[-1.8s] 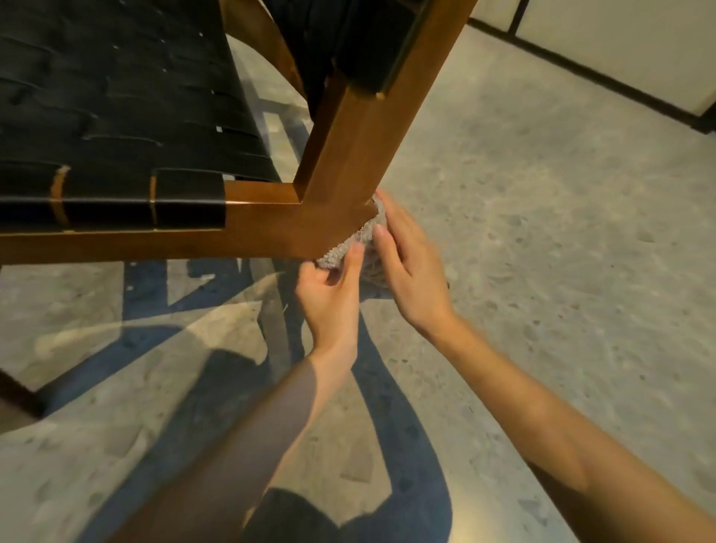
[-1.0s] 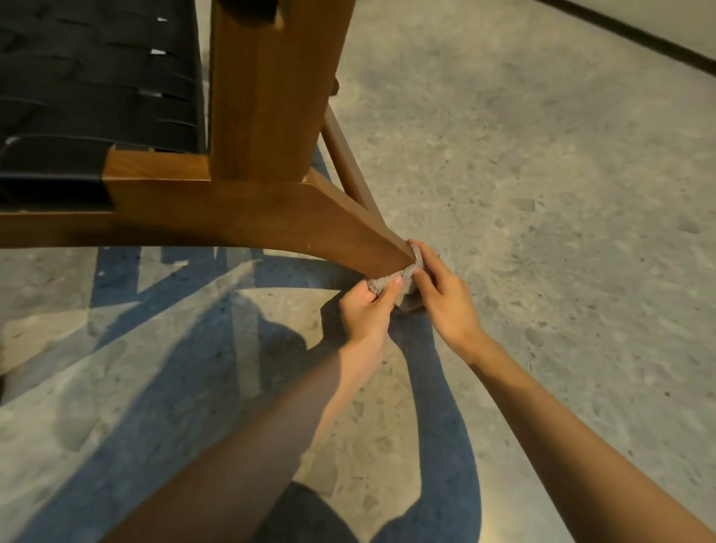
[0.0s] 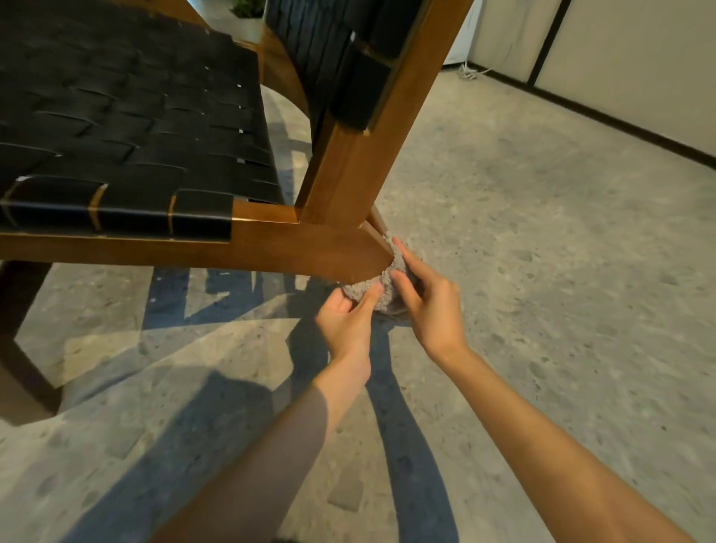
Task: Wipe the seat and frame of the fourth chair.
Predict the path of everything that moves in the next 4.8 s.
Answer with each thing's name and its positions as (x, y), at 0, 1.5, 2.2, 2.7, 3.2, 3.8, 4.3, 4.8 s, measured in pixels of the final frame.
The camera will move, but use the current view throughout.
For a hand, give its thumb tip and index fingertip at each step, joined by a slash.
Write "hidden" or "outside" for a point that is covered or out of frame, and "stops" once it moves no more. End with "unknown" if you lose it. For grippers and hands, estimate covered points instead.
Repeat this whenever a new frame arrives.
gray textured towel: (385, 287) (286, 271) (272, 256) (249, 246) (171, 240) outside outside (131, 244)
left hand: (380, 286)/(370, 275) (304, 291)/(250, 234) (247, 225)/(234, 189) (206, 245)/(247, 207) (117, 244)/(116, 199) outside outside (107, 248)/(76, 152)
right hand: (393, 271)/(395, 234) (311, 194)/(312, 154) (326, 225)/(331, 191) (285, 269)/(284, 192) (192, 265)/(185, 171) outside outside (167, 258)/(175, 194)

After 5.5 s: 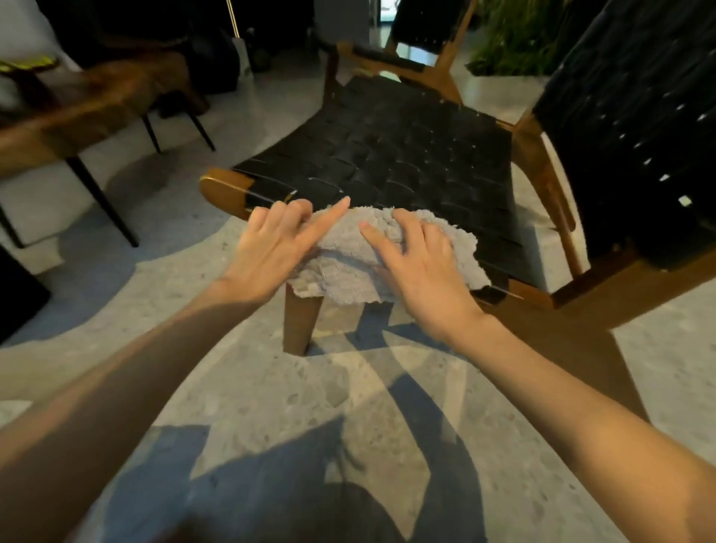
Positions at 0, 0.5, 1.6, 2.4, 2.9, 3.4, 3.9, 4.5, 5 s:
gray textured towel: (365, 255) (242, 204) (307, 273) (301, 318) (296, 347) (305, 284) (305, 305) (296, 351) (310, 311)
left hand: (296, 247)/(332, 195) (184, 206)/(187, 152) (277, 246)/(259, 235) (293, 303)/(295, 289) (288, 340)/(293, 321) (298, 266)/(290, 241) (298, 296)/(291, 271) (290, 344)/(291, 331) (293, 298)/(279, 283)
right hand: (384, 282)/(368, 225) (251, 195)/(225, 154) (350, 282)/(367, 283) (307, 309)/(327, 288) (303, 346)/(313, 323) (315, 277)/(326, 263) (312, 304)/(324, 289) (303, 350)/(303, 340) (336, 299)/(338, 289)

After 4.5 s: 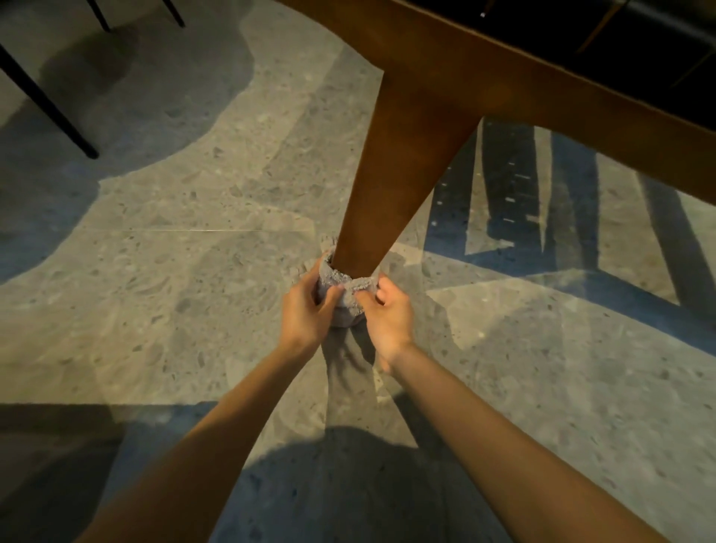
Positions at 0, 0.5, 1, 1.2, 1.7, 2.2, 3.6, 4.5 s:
gray textured towel: (348, 294) (413, 231) (574, 278) (616, 278) outside (590, 210) outside (609, 264)
left hand: (339, 286)/(336, 267) (381, 206)/(355, 175) (562, 288)/(482, 282) (586, 268)/(560, 239) outside (603, 192)/(548, 137) outside (590, 281)/(542, 226)
right hand: (359, 293)/(357, 279) (461, 206)/(465, 186) (666, 238)/(618, 235) outside/(695, 248) outside (645, 217)/(649, 184) outside outside/(711, 233)

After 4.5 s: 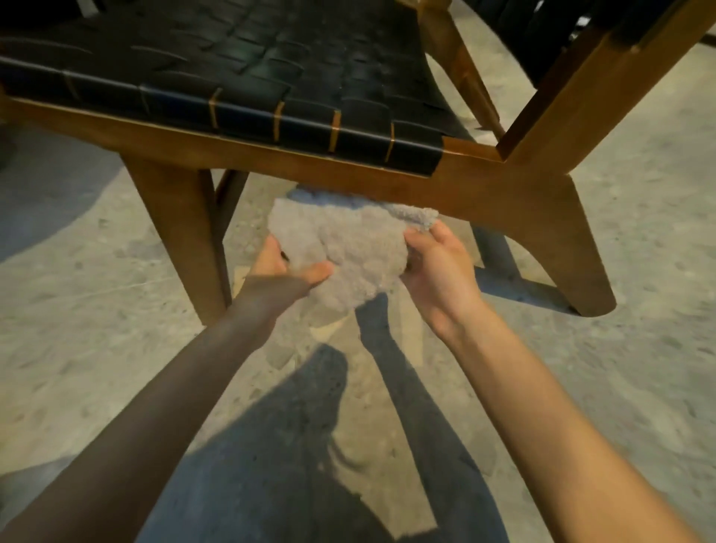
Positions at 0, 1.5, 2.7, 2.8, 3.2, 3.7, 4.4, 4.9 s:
gray textured towel: (347, 246) (460, 91) (493, 131) (494, 131) (452, 80) (423, 13) (429, 55) (460, 89)
left hand: (334, 261)/(309, 230) (352, 76)/(368, 31) (341, 76)/(354, 66) (347, 72)/(359, 64) (370, 55)/(374, 40) (385, 34)/(383, 23) (381, 63)/(382, 47) (361, 76)/(365, 64)
right hand: (403, 232)/(395, 213) (418, 136)/(432, 67) (445, 68)/(463, 78) (446, 67)/(460, 80) (429, 51)/(435, 57) (413, 8)/outside (425, 47)/(429, 45) (437, 85)/(451, 91)

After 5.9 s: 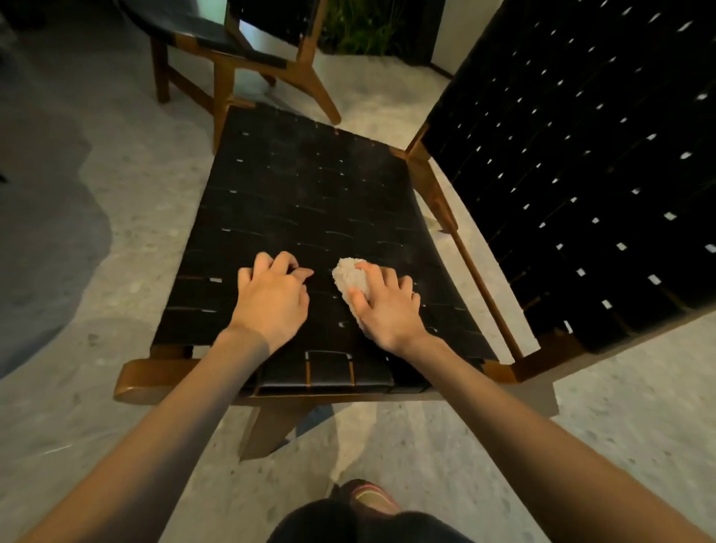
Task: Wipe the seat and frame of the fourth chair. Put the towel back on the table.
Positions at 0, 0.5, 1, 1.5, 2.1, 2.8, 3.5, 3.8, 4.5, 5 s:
gray textured towel: (354, 284) (356, 221) hidden hidden hidden outside outside outside outside outside
left hand: (307, 280)/(313, 258) (291, 208)/(288, 182) unknown
right hand: (351, 285)/(361, 263) (356, 194)/(353, 187) unknown

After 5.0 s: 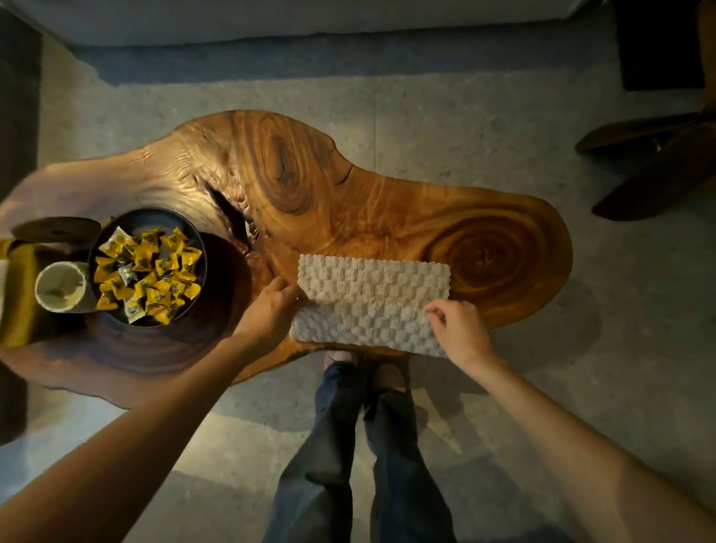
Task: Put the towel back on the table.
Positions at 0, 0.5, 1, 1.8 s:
gray textured towel: (370, 305) (370, 292) (373, 291) (335, 281)
left hand: (302, 302)/(305, 291) (314, 248)/(312, 249) (315, 303)/(325, 281) (287, 297)/(293, 274)
right hand: (429, 312)/(423, 306) (426, 265)/(426, 256) (430, 293)/(442, 295) (310, 284)/(313, 268)

